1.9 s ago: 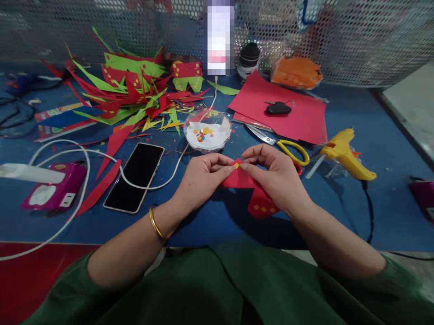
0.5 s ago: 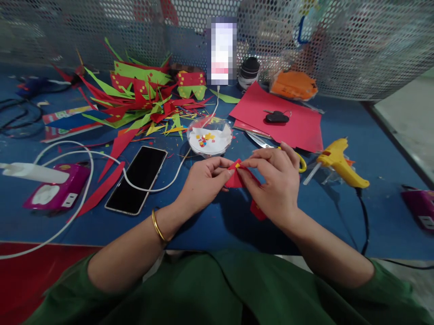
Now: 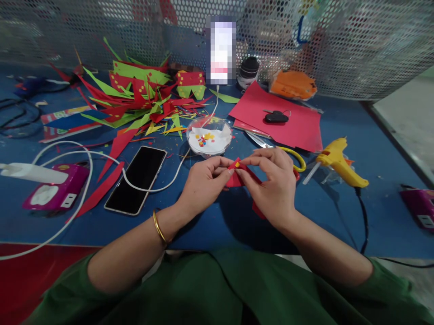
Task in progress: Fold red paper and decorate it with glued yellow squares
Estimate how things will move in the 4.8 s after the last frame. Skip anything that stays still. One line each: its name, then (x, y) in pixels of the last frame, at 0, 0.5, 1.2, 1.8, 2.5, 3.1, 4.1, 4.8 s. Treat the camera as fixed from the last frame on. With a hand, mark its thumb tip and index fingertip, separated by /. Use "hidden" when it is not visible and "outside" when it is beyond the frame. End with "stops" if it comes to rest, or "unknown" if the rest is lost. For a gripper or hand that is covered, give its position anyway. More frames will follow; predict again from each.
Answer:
red paper cutout: (237, 179) (236, 179) (236, 179) (234, 179) (233, 179) (246, 177) (246, 186) (248, 189)
right hand: (241, 167)/(242, 165) (242, 168)/(241, 164) (242, 164)/(241, 165) (239, 164)/(238, 166) (239, 163)/(240, 167) (247, 161)/(246, 156) (241, 172)/(241, 163) (242, 169)/(241, 162)

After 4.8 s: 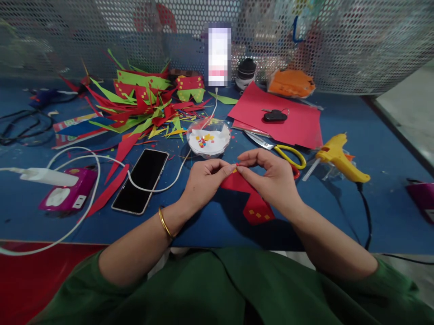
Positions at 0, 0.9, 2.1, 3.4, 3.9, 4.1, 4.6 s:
red paper cutout: (246, 187) (245, 197) (246, 178) (250, 155) (246, 152) stops
yellow hot glue gun: (338, 156) (338, 156) (338, 156) (302, 183) (256, 191) stops
small yellow square: (235, 170) hidden hidden (223, 149) stops
left hand: (237, 166)/(235, 175) (239, 169)/(238, 178) (235, 160)/(230, 167) (231, 160)/(231, 158) stops
right hand: (240, 167)/(239, 161) (239, 166)/(238, 170) (243, 171)/(239, 163) (283, 189)/(275, 177) (244, 198)/(243, 191) stops

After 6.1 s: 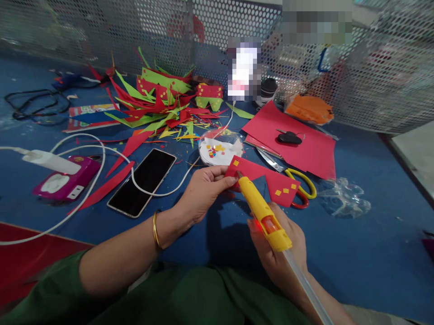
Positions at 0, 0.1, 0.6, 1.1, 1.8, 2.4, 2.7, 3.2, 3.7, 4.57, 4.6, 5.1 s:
red paper cutout: (262, 172) (262, 172) (262, 173) (262, 173) (262, 173) (262, 173) (261, 173) (261, 174) (261, 175) (262, 185) (262, 185) (264, 190)
yellow hot glue gun: (264, 216) (264, 216) (265, 216) (264, 216) (264, 215) (265, 216) (270, 220) (267, 212) (364, 188) (333, 176) stops
small yellow square: (236, 163) (236, 163) (236, 163) (236, 163) (236, 163) (235, 163) (234, 163) (234, 163) (235, 162) (238, 171) (239, 172) (242, 176)
left hand: (242, 180)/(243, 173) (242, 180)/(243, 173) (241, 179)/(243, 173) (241, 179)/(242, 173) (242, 179)/(243, 173) (242, 178)/(242, 173) (241, 179)/(243, 174) (241, 179)/(243, 173) (241, 178)/(238, 174) (239, 187)/(245, 184) (239, 187)/(245, 184) (242, 192)/(247, 190)
right hand: (252, 218)/(256, 220) (252, 218)/(256, 221) (252, 219)/(258, 222) (251, 218)/(257, 222) (251, 218)/(257, 222) (252, 218)/(256, 220) (253, 223)/(256, 224) (252, 215)/(254, 213) (334, 198)/(334, 194) (313, 161)/(305, 154) (296, 156)/(286, 152) (225, 145)/(229, 152)

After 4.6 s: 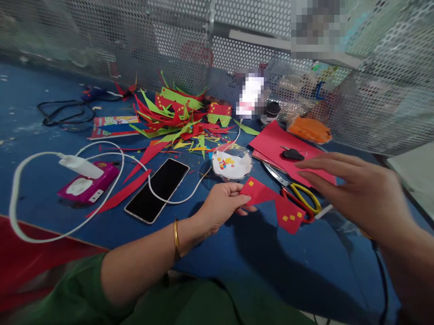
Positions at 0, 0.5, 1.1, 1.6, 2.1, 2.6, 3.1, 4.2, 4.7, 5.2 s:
red paper cutout: (273, 197) (276, 202) (275, 201) (275, 201) (276, 201) (275, 202) (274, 201) (269, 199) (270, 198) (264, 188)
small yellow square: (251, 183) (255, 188) (254, 187) (254, 188) (254, 187) (255, 187) (252, 187) (260, 184) (260, 184) (257, 181)
small yellow square: hidden hidden hidden hidden hidden hidden (239, 159) (268, 190) (268, 190) (259, 196)
left hand: (251, 198)/(257, 195) (254, 202)/(259, 200) (254, 202)/(259, 200) (254, 202)/(260, 200) (254, 202)/(259, 200) (255, 201)/(260, 199) (252, 201)/(257, 198) (259, 199)/(246, 185) (264, 200)/(262, 201) (262, 197)/(257, 198)
right hand: (306, 172)/(296, 167) (236, 158)/(239, 164) (234, 159)/(237, 164) (233, 160)/(235, 165) (230, 159)/(231, 162) (232, 159)/(234, 163) (239, 159)/(238, 162) (270, 190)/(268, 194) (272, 190)/(269, 193) (262, 195)/(260, 199)

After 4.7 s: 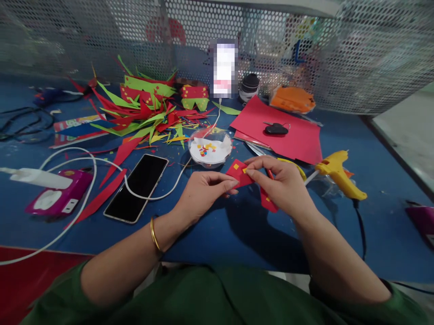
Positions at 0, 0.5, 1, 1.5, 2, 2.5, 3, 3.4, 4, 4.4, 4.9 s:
red paper cutout: (247, 179) (240, 170) (241, 169) (245, 173) (239, 169) (244, 174) (245, 174) (244, 177) (239, 177) (243, 167) (240, 166)
small yellow square: (236, 166) (232, 164) (232, 162) (233, 162) (232, 161) (232, 162) (232, 162) (233, 165) (231, 167) (226, 161) (224, 160)
small yellow square: (245, 171) (237, 179) (235, 178) (235, 176) (239, 174) (246, 169) (249, 169) (248, 173) (243, 174) (238, 172) (235, 176)
left hand: (241, 182)/(240, 183) (238, 179)/(235, 181) (240, 178)/(234, 180) (238, 178)/(235, 180) (238, 177)/(234, 178) (236, 177)/(234, 178) (238, 177)/(234, 177) (235, 177)/(220, 170) (235, 181)/(237, 181) (232, 176)/(234, 176) (232, 177)/(233, 174)
right hand: (248, 170)/(247, 173) (239, 177)/(238, 181) (242, 177)/(239, 180) (238, 176)/(237, 172) (243, 174)/(239, 175) (248, 170)/(245, 172) (249, 170)/(250, 170) (248, 173)/(248, 176) (246, 174)/(245, 178) (244, 172)/(241, 174) (241, 176)/(238, 178)

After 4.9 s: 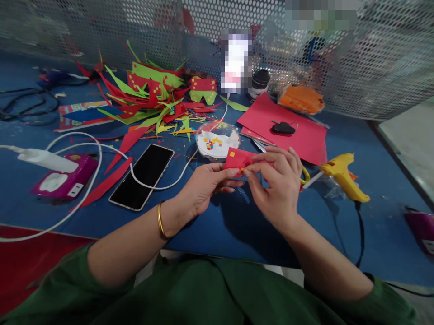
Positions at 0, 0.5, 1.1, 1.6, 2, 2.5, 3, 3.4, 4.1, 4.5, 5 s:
red paper cutout: (248, 160) (247, 163) (245, 163) (244, 162) (246, 161) (246, 161) (247, 170) (253, 168) (246, 171) (245, 176) (246, 176)
small yellow square: (232, 153) (232, 157) (230, 156) (229, 154) (228, 154) (228, 154) (240, 164) (246, 164) (245, 165) (244, 167) (242, 163)
left hand: (239, 171)/(240, 168) (243, 176)/(239, 169) (245, 176)/(239, 168) (244, 175)/(238, 167) (243, 173)/(237, 165) (243, 172)/(237, 165) (248, 186)/(245, 179) (243, 176)/(243, 165) (247, 176)/(246, 176) (248, 176)/(246, 178) (250, 172)/(244, 174)
right hand: (248, 170)/(246, 172) (247, 171)/(247, 176) (244, 173)/(244, 177) (246, 171)/(246, 174) (245, 173)/(244, 177) (245, 174)/(243, 177) (252, 175)/(252, 180) (255, 172)/(255, 177) (251, 173)/(248, 177) (250, 174)/(248, 178) (250, 170)/(250, 170)

